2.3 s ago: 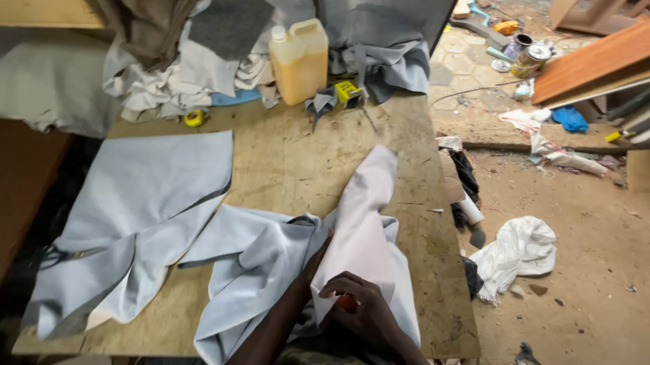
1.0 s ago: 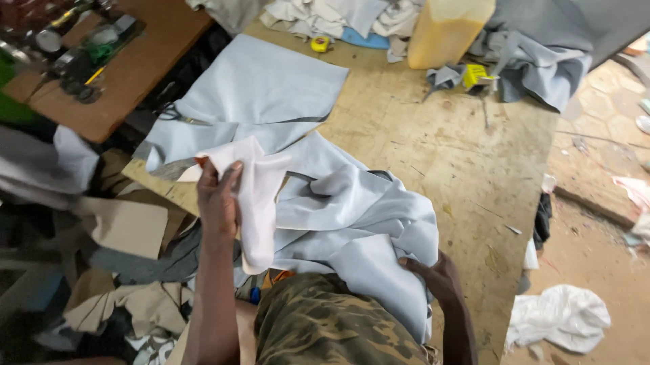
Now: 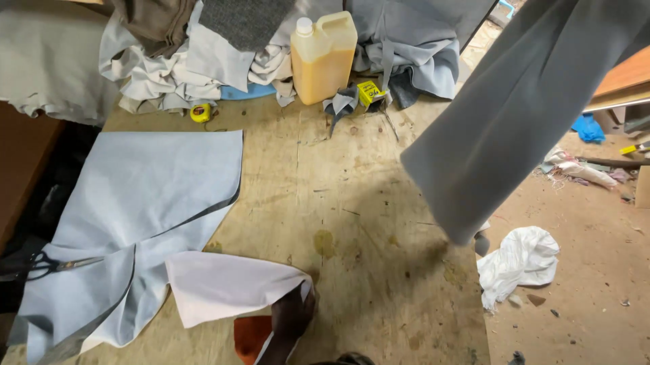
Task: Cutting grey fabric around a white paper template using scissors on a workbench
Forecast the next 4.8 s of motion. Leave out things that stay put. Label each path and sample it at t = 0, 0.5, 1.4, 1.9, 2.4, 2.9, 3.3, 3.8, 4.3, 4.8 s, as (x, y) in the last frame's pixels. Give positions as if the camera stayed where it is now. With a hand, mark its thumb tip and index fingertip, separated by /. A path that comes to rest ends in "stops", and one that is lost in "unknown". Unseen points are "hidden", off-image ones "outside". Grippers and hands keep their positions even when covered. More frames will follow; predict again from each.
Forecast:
pale pink and rust template piece: (236, 289) (255, 286) (294, 281) (393, 299) (447, 273) stops
crumpled light grey fabric offcut: (518, 112) (419, 12) (386, 84) stops
large grey fabric with pale backing: (137, 223) (137, 223) (137, 223) (137, 223) (149, 220) (151, 240) (165, 236) (166, 242) (274, 247) (237, 257)
black-handled scissors: (53, 266) (53, 266) (53, 266) (53, 266) (53, 266) (53, 266) (53, 266) (86, 272) (139, 306) (246, 313)
right hand: (430, 287)/(432, 285) outside (401, 304)/(384, 304) (415, 290)/(420, 293) (401, 318)/(398, 320) (212, 280)/(239, 275) (216, 284)/(240, 273) (233, 280)/(252, 268) (425, 260)/(440, 259) (305, 316)/(292, 315)

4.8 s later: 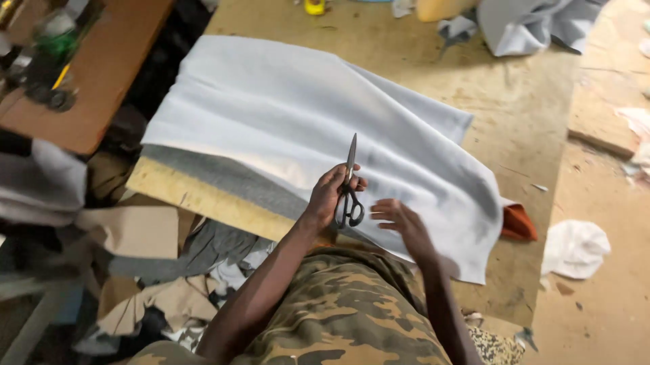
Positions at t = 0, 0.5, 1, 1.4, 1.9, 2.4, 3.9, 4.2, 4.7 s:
large grey fabric with pale backing: (325, 147) (325, 147) (325, 147) (328, 140) (324, 134) (350, 143) (321, 148) (317, 165) (334, 166)
black-handled scissors: (349, 188) (439, 241) (430, 183) (435, 91) (424, 68) stops
left hand: (344, 168)/(358, 170) (291, 182)/(283, 177) (255, 185)/(227, 201) (260, 181)/(234, 189) (258, 188)/(232, 194) (267, 159)/(267, 170) (136, 110)/(122, 127) (292, 207)/(288, 203) (377, 258)/(371, 218)
right hand: (400, 205)/(383, 205) (440, 244)/(428, 246) (425, 188)/(428, 189) (431, 100)/(440, 96) (398, 125)/(409, 119) (347, 220)/(353, 180) (421, 212)/(423, 182) (365, 250)/(358, 226) (497, 228)/(521, 237)

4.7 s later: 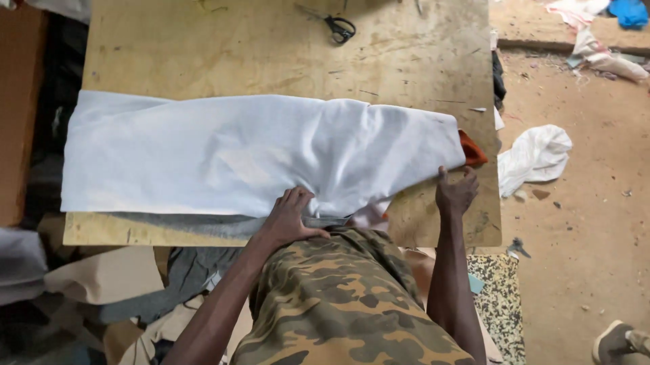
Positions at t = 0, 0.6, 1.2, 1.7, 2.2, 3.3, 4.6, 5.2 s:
pale pink and rust template piece: (471, 150) (471, 150) (471, 150) (471, 150) (405, 189) outside stops
large grey fabric with pale backing: (264, 157) (291, 109) (265, 133) (270, 95) (252, 122) (256, 117) (288, 130) (289, 124)
left hand: (330, 236)/(315, 198) (238, 26)/(235, 42) (253, 188)/(233, 156) (195, 18)/outside (267, 160)/(262, 138) (258, 21)/outside (329, 224)/(324, 231) (291, 94)/(260, 71)
right hand: (442, 167)/(467, 168) (477, 45)/(466, 62) (401, 174)/(400, 172) (388, 139)/(398, 126) (431, 197)/(429, 197) (380, 71)/(376, 66) (414, 233)/(405, 236) (424, 185)/(446, 186)

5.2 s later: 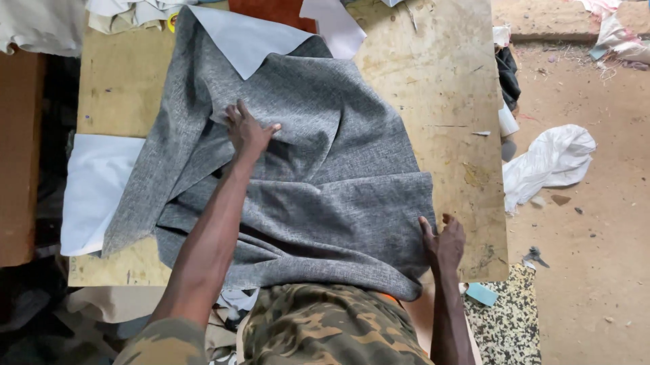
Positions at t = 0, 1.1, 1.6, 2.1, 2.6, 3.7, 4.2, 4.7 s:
large grey fabric with pale backing: (274, 162) (290, 143) (280, 141) (281, 126) (270, 152) hidden (290, 141) (284, 146)
right hand: (420, 220)/(444, 219) (432, 177)/(437, 179) (410, 247)/(414, 247) (352, 254)/(373, 211) (298, 282)/(300, 271) unknown

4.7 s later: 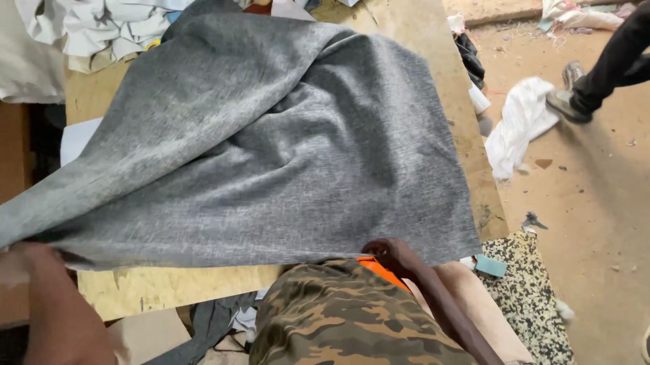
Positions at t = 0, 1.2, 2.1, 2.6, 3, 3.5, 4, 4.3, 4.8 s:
large grey fabric with pale backing: (274, 152) (261, 156) hidden hidden (268, 149) (259, 153) (275, 162) stops
left hand: outside/(12, 239) (247, 210)/(231, 207) unknown
right hand: (380, 253)/(365, 254) (411, 158)/(422, 147) (414, 149)/(425, 135) (427, 138)/(429, 133) (402, 38)/(397, 32) (353, 35)/(351, 28) (398, 65)/(406, 51) (425, 184)/(439, 169) (434, 202)/(450, 180)

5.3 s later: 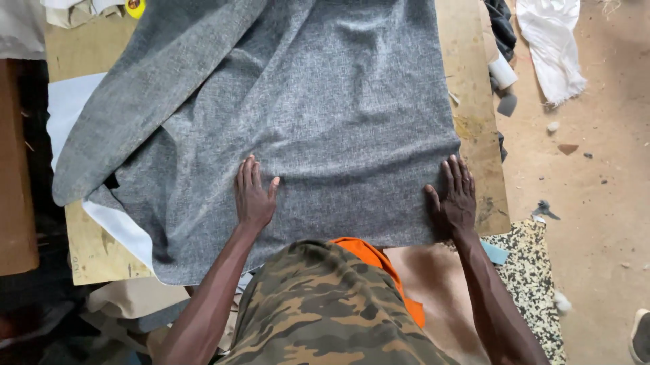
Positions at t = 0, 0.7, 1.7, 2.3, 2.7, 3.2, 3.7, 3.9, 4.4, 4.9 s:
large grey fabric with pale backing: (264, 132) (278, 104) (253, 118) (238, 113) (238, 113) (263, 128) (271, 121) stops
black-handled scissors: hidden hidden hidden outside outside (274, 55) (235, 50) (235, 41) (290, 143) (292, 204)
left hand: (280, 180)/(259, 164) (344, 23)/outside (277, 26)/(274, 9) (269, 7)/outside outside (266, 59)/(268, 52) (229, 54)/(231, 43) (231, 43)/(231, 39) (281, 151)/(280, 130) (280, 217)/(286, 189)
right hand: (425, 187)/(446, 162) (398, 22)/outside (311, 83)/(317, 69) (327, 106)/(331, 101) (313, 80)/(317, 75) (313, 37)/(319, 27) (365, 103)/(382, 79) (394, 140)/(413, 117) (393, 138)/(411, 116) (430, 196)/(449, 172)

